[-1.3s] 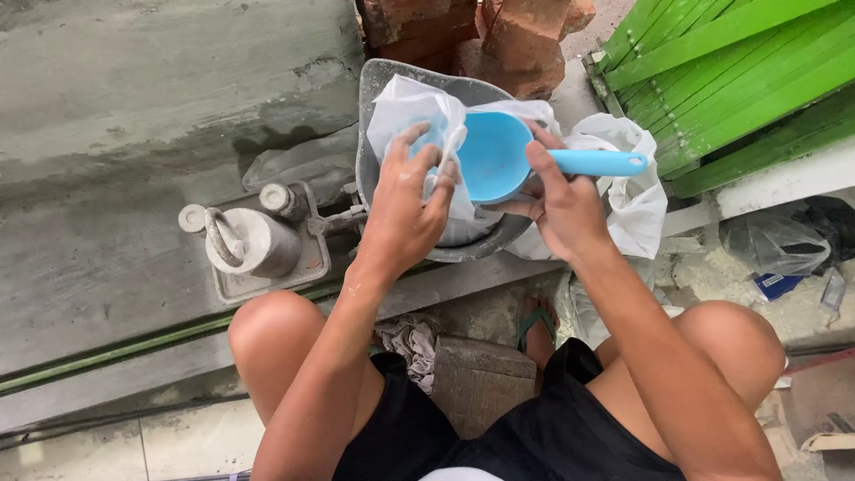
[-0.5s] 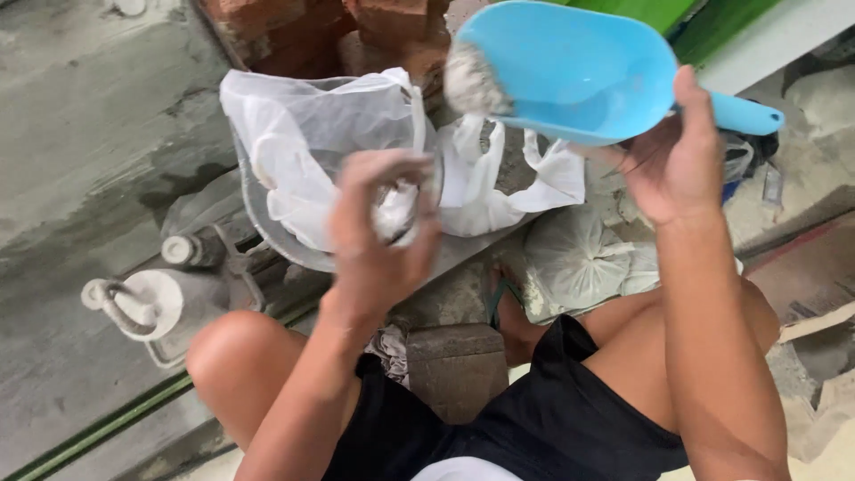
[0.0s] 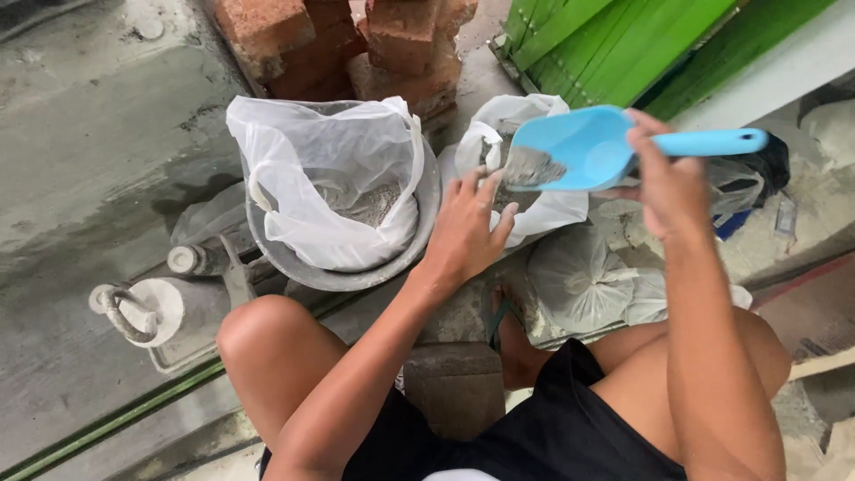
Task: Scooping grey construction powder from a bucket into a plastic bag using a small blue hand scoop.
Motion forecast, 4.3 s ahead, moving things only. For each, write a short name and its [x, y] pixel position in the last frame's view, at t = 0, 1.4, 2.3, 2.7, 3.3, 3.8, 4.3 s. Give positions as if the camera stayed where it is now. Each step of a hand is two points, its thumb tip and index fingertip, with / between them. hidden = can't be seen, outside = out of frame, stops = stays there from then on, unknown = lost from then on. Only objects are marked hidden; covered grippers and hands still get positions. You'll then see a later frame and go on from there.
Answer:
blue plastic hand scoop: [597, 147] [614, 48] [369, 183] [341, 218] [359, 185] [355, 193] [338, 206]
large translucent white plastic bag: [337, 184] [337, 184] [315, 192] [306, 201] [361, 205] [326, 200] [324, 206]
small white plastic bag of grey powder: [518, 174] [396, 200] stops
left hand: [514, 208]/[502, 172] [348, 186]/[343, 156] [247, 185]/[260, 153] [230, 180]/[233, 172] [320, 192]/[311, 169] [283, 143]/[284, 148] [274, 175]/[290, 186]
right hand: [634, 135]/[627, 117] [683, 80]/[706, 22] [389, 209]/[372, 156] [345, 244]/[309, 224] [357, 214]/[330, 179] [355, 213]/[337, 171] [334, 234]/[303, 206]

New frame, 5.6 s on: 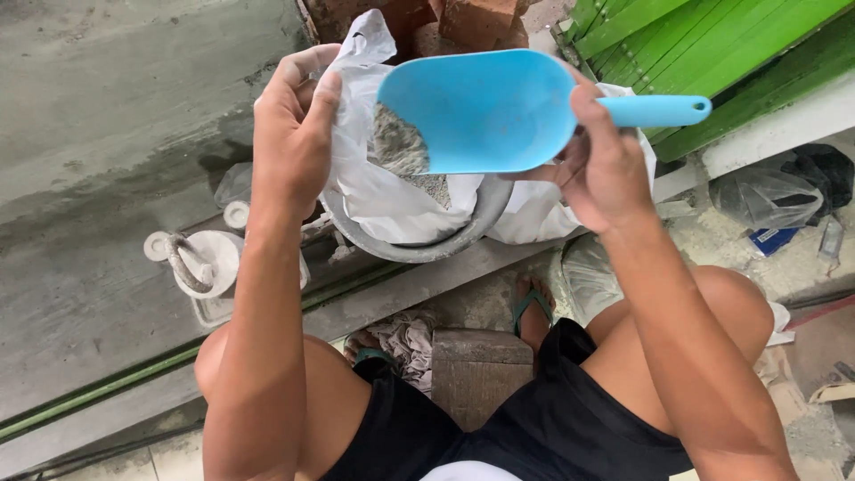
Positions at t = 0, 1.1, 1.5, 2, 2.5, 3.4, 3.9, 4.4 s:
blue plastic hand scoop: [501, 112] [627, 171] [594, 170] [578, 172] [574, 167] [725, 117] [661, 73] [523, 122]
large translucent white plastic bag: [387, 167] [426, 151] [426, 151] [426, 151] [426, 151] [426, 151] [426, 151] [384, 167]
small white plastic bag of grey powder: [561, 194] [602, 159] [609, 166] [613, 162] [595, 161] [576, 191] stops
left hand: [332, 74]/[342, 53] [603, 185]/[604, 151] [575, 167]/[581, 137] [549, 172]/[579, 137] [547, 172]/[576, 129] [558, 119]/[553, 99] [464, 103]/[451, 49] [336, 141]/[321, 95]
right hand: [574, 100]/[542, 60] [625, 184]/[634, 151] [588, 182]/[586, 148] [585, 172]/[592, 152] [602, 162]/[608, 150] [819, 121]/[774, 120] [783, 80]/[700, 72] [605, 87]/[560, 102]

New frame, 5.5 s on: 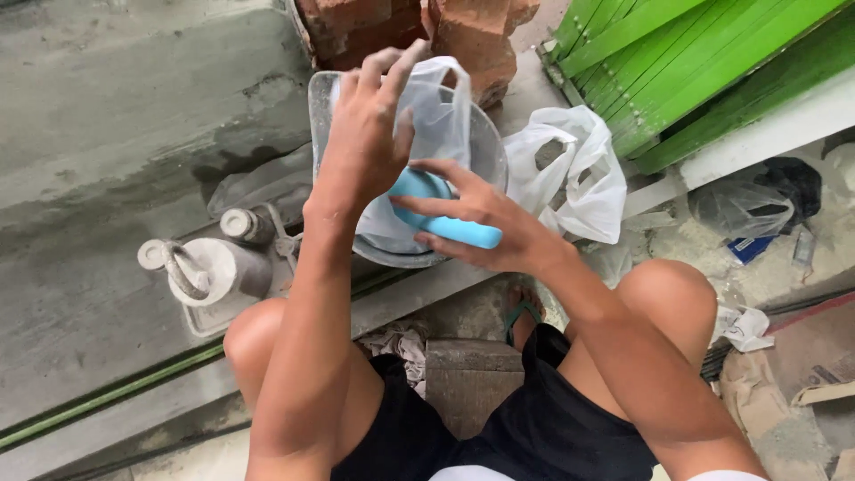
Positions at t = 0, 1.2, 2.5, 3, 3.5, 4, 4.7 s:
blue plastic hand scoop: [427, 204] [429, 211] [526, 139] [691, 151] [579, 156] [564, 175] [603, 161]
large translucent white plastic bag: [417, 147] [415, 164] [394, 178] [385, 155] stops
small white plastic bag of grey powder: [564, 174] [564, 174] [564, 174] [564, 174] [578, 164] [569, 159] [571, 167]
left hand: [401, 115]/[420, 44] [448, 81]/[452, 68] [382, 98]/[373, 55] [568, 236]/[548, 158] [581, 197]/[580, 184] [564, 177]/[561, 181] [559, 168]/[556, 170]
right hand: [419, 236]/[394, 202] [426, 242]/[399, 199] [617, 146]/[579, 102] [756, 142]/[744, 118] [559, 169]/[568, 146] [574, 171]/[578, 159] [661, 161]/[640, 166]

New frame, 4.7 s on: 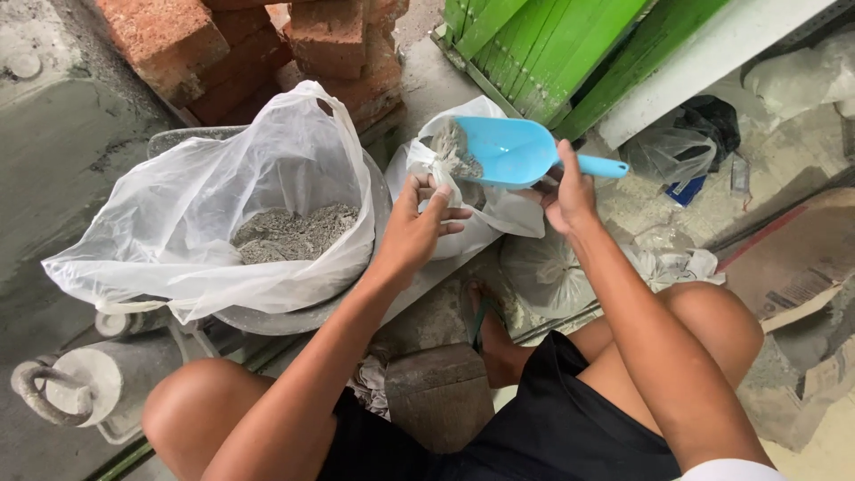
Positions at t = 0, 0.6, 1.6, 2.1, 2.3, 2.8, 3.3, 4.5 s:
blue plastic hand scoop: [512, 151] [567, 103] [336, 182] [281, 221] [282, 222] [439, 105] [552, 157] [487, 191]
large translucent white plastic bag: [240, 220] [240, 220] [265, 235] [250, 230] [246, 221] [261, 221] stops
small white plastic bag of grey powder: [461, 180] [457, 208] [457, 208] [457, 208] [457, 208] [457, 208] [457, 208] [464, 166]
left hand: [443, 188]/[445, 187] [399, 146]/[400, 126] [162, 229]/[175, 226] [94, 193]/[115, 172] [74, 186]/[93, 166] [225, 229]/[218, 208] [398, 182]/[388, 133] [453, 223]/[460, 186]
right hand: [565, 142]/[551, 147] [670, 93]/[613, 106] [375, 141]/[367, 123] [297, 223]/[285, 165] [301, 261]/[271, 216] [544, 106]/[522, 66] [592, 139]/[587, 111] [484, 183]/[483, 156]

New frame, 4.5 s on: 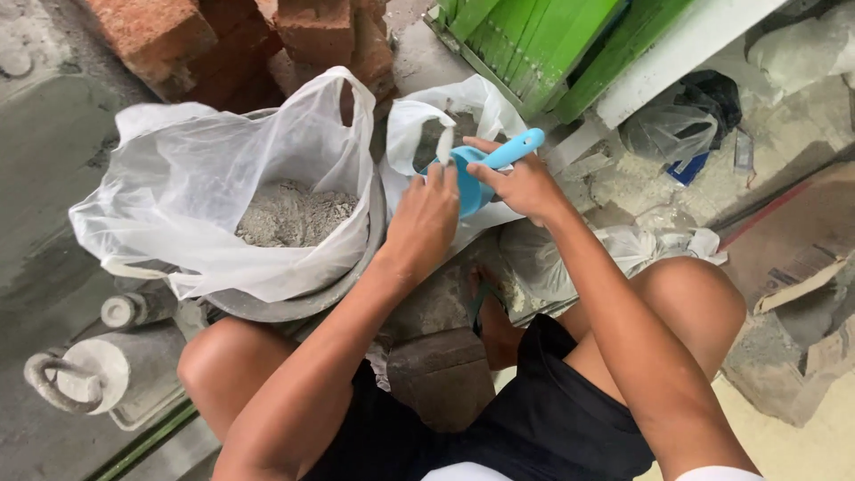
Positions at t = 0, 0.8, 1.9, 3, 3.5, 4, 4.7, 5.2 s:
blue plastic hand scoop: [476, 171] [492, 142] [517, 137] [373, 122] [265, 206] [233, 230] [274, 199] [297, 206]
large translucent white plastic bag: [247, 200] [247, 200] [247, 200] [247, 200] [247, 200] [238, 209] [206, 217] [286, 203]
small white plastic bag of grey powder: [452, 147] [446, 150] [448, 182] stops
left hand: [442, 205]/[448, 167] [447, 212]/[438, 175] [402, 140]/[429, 143] [162, 204]/[150, 156] [148, 246]/[157, 231] [249, 289]/[236, 243] [240, 297]/[241, 288] [283, 282]/[302, 259]
right hand: [472, 163]/[471, 136] [493, 134]/[498, 117] [574, 132]/[559, 133] [443, 99]/[427, 80] [278, 208]/[283, 148] [256, 267]/[211, 229] [305, 244]/[275, 246] [327, 235]/[292, 179]

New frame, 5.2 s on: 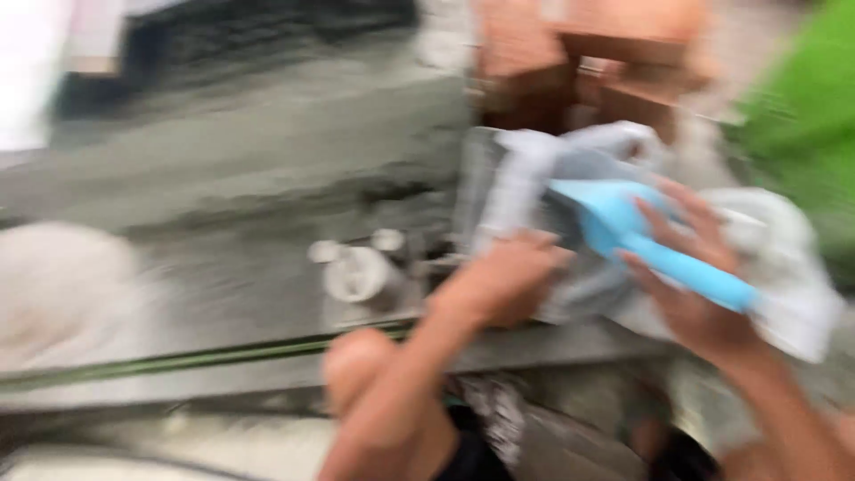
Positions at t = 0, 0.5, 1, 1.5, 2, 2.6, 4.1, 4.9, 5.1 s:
blue plastic hand scoop: [621, 224] [620, 223] outside [792, 267] [728, 265] [742, 270] outside [761, 187] [724, 199]
large translucent white plastic bag: [568, 220] [515, 222] [567, 211] [567, 211] [567, 211] [567, 211] [567, 211] [553, 226] [552, 224]
small white plastic bag of grey powder: [755, 267] [755, 267] [755, 267] [743, 270] [792, 261] [751, 271] [708, 282] stops
left hand: [537, 279]/[559, 270] [511, 300]/[499, 289] [734, 369]/[736, 338] [751, 264]/[719, 217] [768, 290]/[778, 237] [736, 299]/[782, 243] [649, 270]/[659, 253] [511, 200]/[496, 182] [506, 169]/[496, 167]
right hand: [629, 259]/[635, 202] [615, 258]/[635, 204] outside [785, 275]/[814, 248] [741, 265]/[746, 252] [787, 273]/[784, 267] outside outside/[842, 158] outside/[797, 163]

